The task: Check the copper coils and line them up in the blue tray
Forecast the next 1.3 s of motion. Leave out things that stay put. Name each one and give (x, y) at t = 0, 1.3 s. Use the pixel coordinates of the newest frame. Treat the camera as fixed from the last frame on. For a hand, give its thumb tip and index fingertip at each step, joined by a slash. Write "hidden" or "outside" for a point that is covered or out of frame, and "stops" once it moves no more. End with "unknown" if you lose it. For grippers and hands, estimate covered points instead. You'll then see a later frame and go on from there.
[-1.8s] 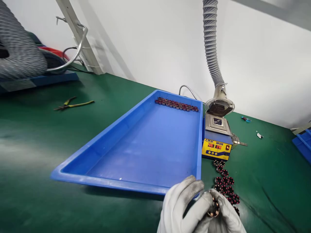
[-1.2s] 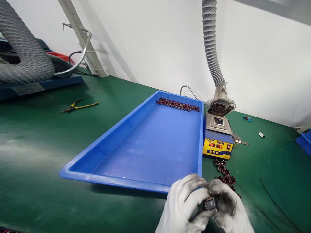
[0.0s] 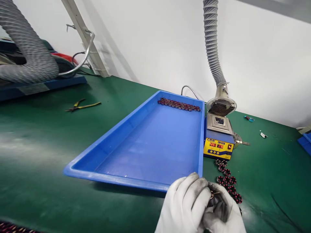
left hand: (205, 204)/(209, 191) (207, 196)/(213, 198)
right hand: (206, 206)/(207, 186) (218, 203)/(212, 188)

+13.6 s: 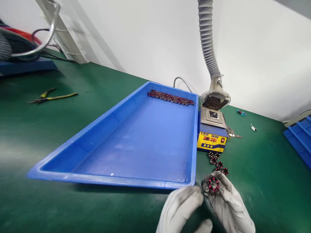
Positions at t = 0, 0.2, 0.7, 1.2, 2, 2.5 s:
copper-wound ring coil: (213, 185) (207, 196) (207, 199) (211, 189) stops
right hand: (221, 190)/(215, 173) (214, 194)/(207, 182) (222, 188)/(219, 189) (210, 198)/(206, 183) (214, 198)/(209, 183) (216, 193)/(208, 182)

